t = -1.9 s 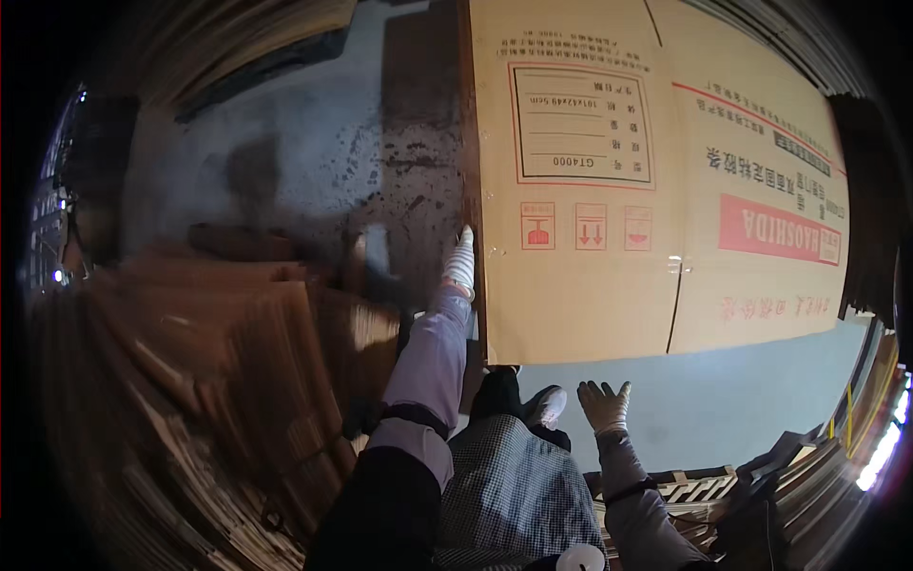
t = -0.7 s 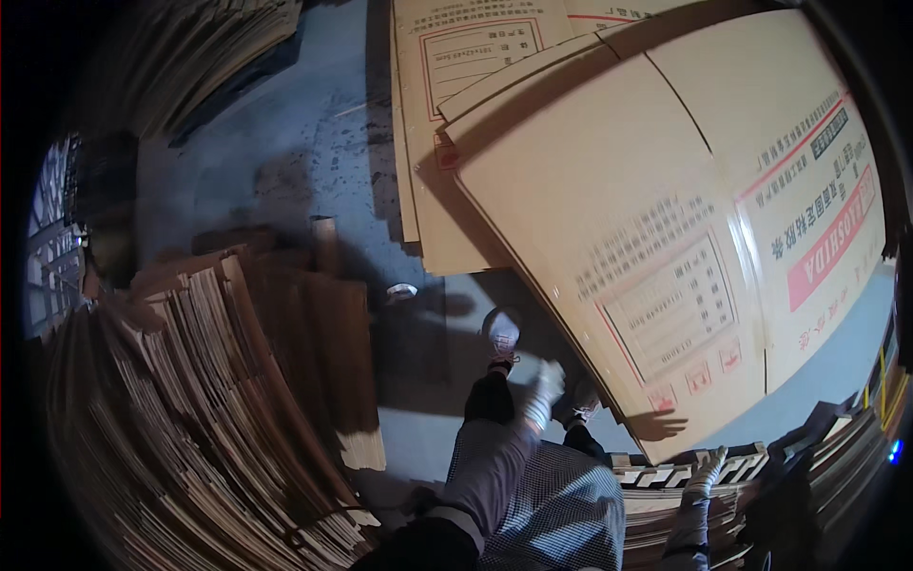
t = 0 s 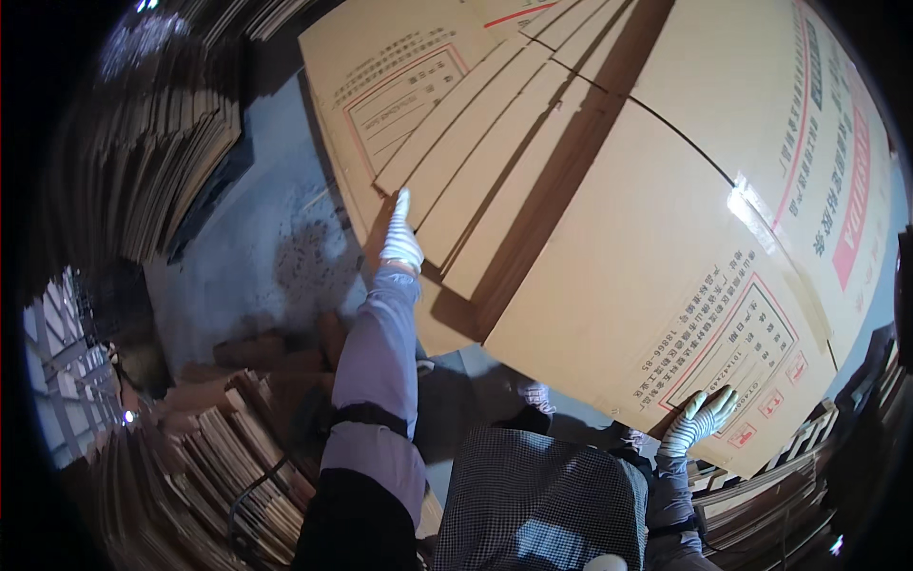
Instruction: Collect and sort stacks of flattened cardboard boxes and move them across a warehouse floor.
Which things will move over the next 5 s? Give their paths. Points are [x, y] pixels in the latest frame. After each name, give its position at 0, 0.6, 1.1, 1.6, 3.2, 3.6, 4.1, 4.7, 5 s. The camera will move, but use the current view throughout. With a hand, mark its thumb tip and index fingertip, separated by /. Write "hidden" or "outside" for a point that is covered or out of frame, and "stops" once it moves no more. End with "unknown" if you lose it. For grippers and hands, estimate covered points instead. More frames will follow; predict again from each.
thick bundle of flattened cardboard boxes: [671, 214] [676, 147] [846, 130] hidden hidden hidden hidden [881, 420] hidden
single flattened Haoshida carton: hidden hidden hidden hidden hidden hidden [818, 204] [459, 57] [459, 57]
left hand: [383, 197]/[399, 205] [375, 283]/[381, 266] [329, 446]/[319, 333] [832, 520]/[859, 435] unknown
right hand: [697, 390]/[727, 386] [595, 345]/[655, 323] [706, 386]/[733, 356] [836, 516]/[843, 471] unknown

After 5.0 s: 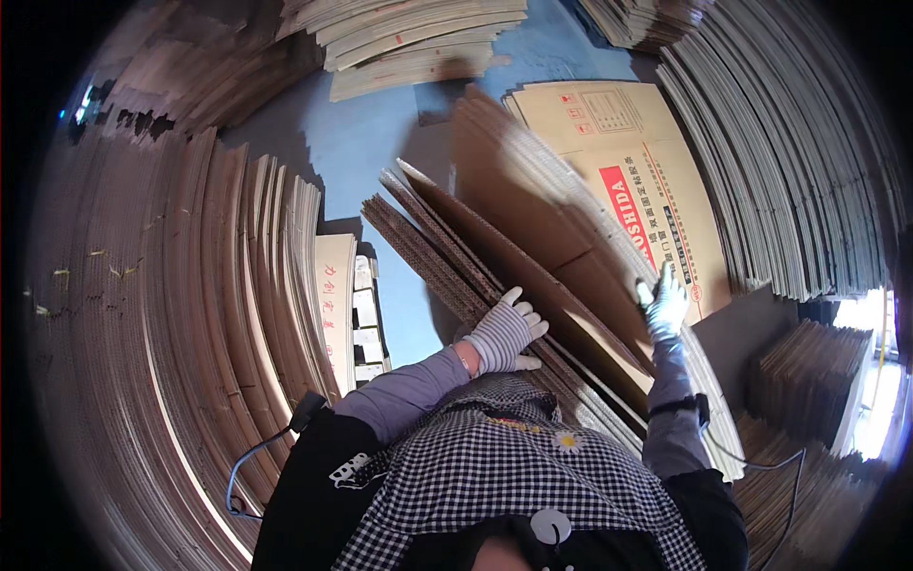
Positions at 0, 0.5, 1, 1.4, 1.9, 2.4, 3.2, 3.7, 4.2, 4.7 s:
thick bundle of flattened cardboard boxes: [542, 307] [556, 308] [523, 275] [474, 209] [370, 115] [293, 86] [243, 67] [253, 71] [233, 78] [210, 89]
left hand: [536, 365]/[545, 321] [544, 374]/[569, 332] [584, 359]/[579, 354] [550, 312]/[549, 307] [417, 160]/[430, 150] [330, 97]/[338, 85] [276, 51]/[279, 49] [287, 60]/[289, 58] [263, 64]/[266, 66] [228, 75]/[232, 71]
right hand: [640, 287]/[671, 265] [627, 327]/[662, 278] [611, 381]/[634, 350] [576, 335]/[605, 310] [473, 173]/[489, 156] [374, 89]/[382, 81] [294, 47]/[295, 33] [305, 51]/[315, 36] [273, 58]/[281, 45] [248, 66]/[253, 53]

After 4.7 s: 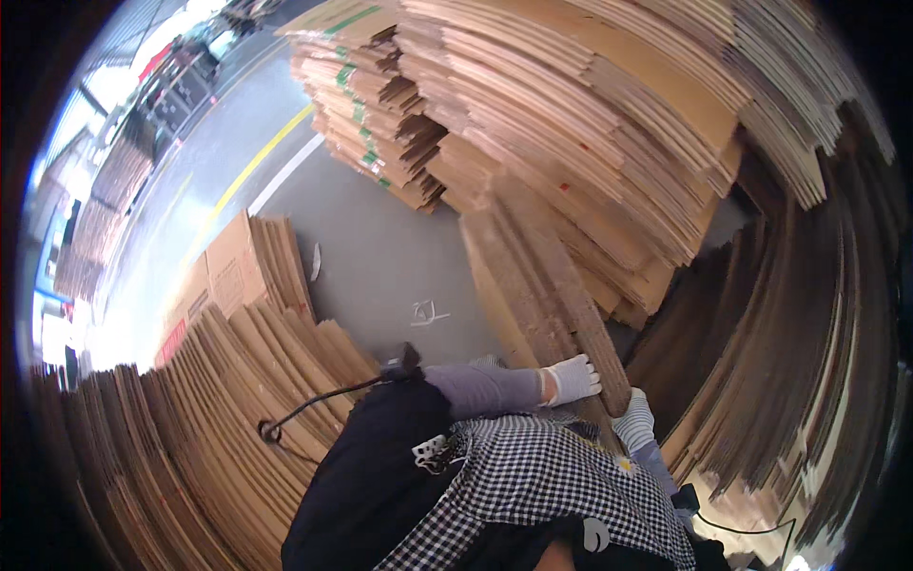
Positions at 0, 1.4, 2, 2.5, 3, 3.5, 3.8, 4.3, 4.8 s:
thick bundle of flattened cardboard boxes: [542, 300] [385, 203] [336, 158] [301, 121] [279, 102] [283, 72] [292, 56] [322, 28] [366, 10]
left hand: [582, 391]/[590, 386] [443, 260]/[442, 260] [388, 197]/[390, 196] [324, 135]/[325, 134] [286, 110]/[289, 110] [276, 82]/[280, 83] [283, 65]/[287, 66] [306, 37]/[309, 38] [341, 15]/[343, 16]
right hand: [606, 416]/[631, 388] [455, 271]/[480, 249] [384, 181]/[405, 165] [336, 134]/[351, 124] [299, 115]/[316, 106] [281, 88]/[296, 81] [288, 72]/[301, 68] [307, 44]/[318, 41] [339, 26]/[350, 25]

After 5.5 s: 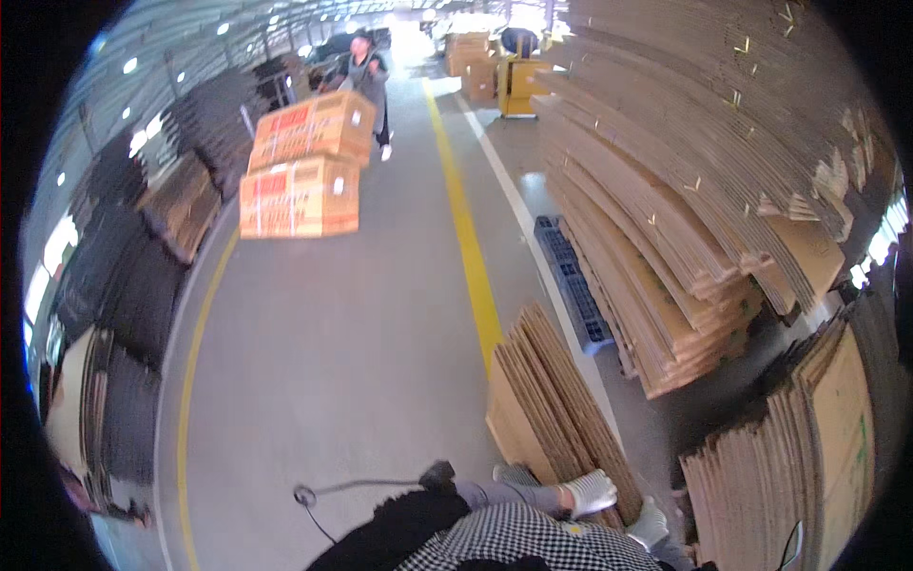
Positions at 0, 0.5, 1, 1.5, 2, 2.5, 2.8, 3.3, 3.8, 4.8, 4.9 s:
thick bundle of flattened cardboard boxes: [553, 414] [516, 268] [492, 185] [460, 139] [446, 120] [435, 99] [427, 98] [427, 88] [425, 85] [430, 73] [433, 71]
left hand: [603, 505]/[602, 501] [557, 319]/[555, 318] [508, 202]/[508, 203] [472, 151]/[477, 148] [449, 122]/[455, 121] [439, 104]/[441, 104] [436, 99]/[436, 100] [432, 90]/[433, 90] [429, 83]/[430, 84] [430, 70]/[431, 71] [431, 69]/[432, 69]
right hand: [621, 528]/[645, 502] [582, 351]/[593, 339] [528, 235]/[544, 231] [489, 157]/[498, 155] [467, 131]/[473, 131] [446, 105]/[453, 105] [440, 100]/[448, 100] [433, 86]/[439, 86] [432, 84]/[438, 85] [431, 72]/[437, 72] [433, 71]/[438, 70]

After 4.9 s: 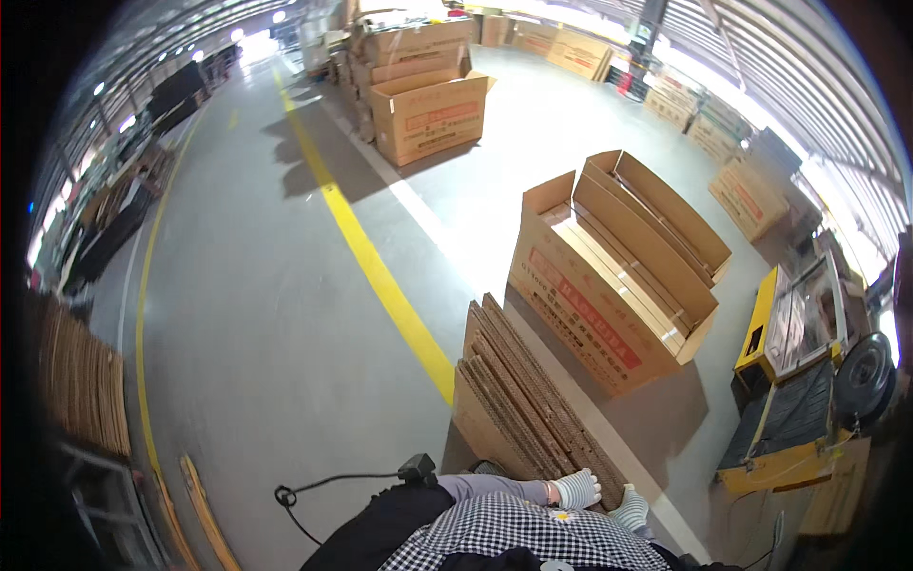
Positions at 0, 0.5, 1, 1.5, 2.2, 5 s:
thick bundle of flattened cardboard boxes: [525, 407] [491, 264] [498, 185] [512, 137] [547, 113] [530, 49]
left hand: [588, 502]/[589, 496] [525, 334]/[535, 329] [513, 227]/[516, 228] [524, 159]/[525, 161] [549, 131]/[552, 133] [535, 46]/[535, 47]
right hand: [603, 510]/[624, 489] [548, 357]/[569, 345] [518, 236]/[541, 239] [529, 157]/[542, 163] [547, 109]/[555, 114] [540, 54]/[543, 57]

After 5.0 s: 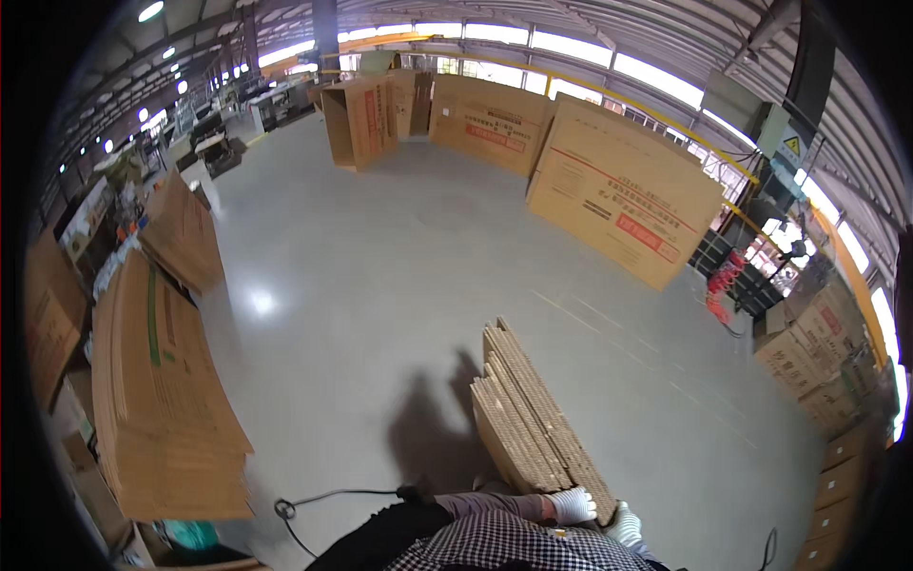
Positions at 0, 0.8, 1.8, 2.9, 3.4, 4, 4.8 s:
thick bundle of flattened cardboard boxes: [531, 425] [457, 243] [447, 150] [455, 130] [460, 148] stops
thin bunch of flattened cartons with white label: [488, 124] [488, 124] [488, 124] [488, 124] [465, 126] [460, 128] [452, 127]
left hand: [585, 518]/[585, 514] [482, 279]/[486, 280] [453, 154]/[455, 155] [449, 88]/[450, 86] [449, 102]/[452, 96] [451, 102]/[453, 96] [440, 100]/[443, 95]
right hand: [601, 514]/[609, 506] [498, 306]/[520, 302] [460, 166]/[473, 166] [462, 128]/[477, 126] stops

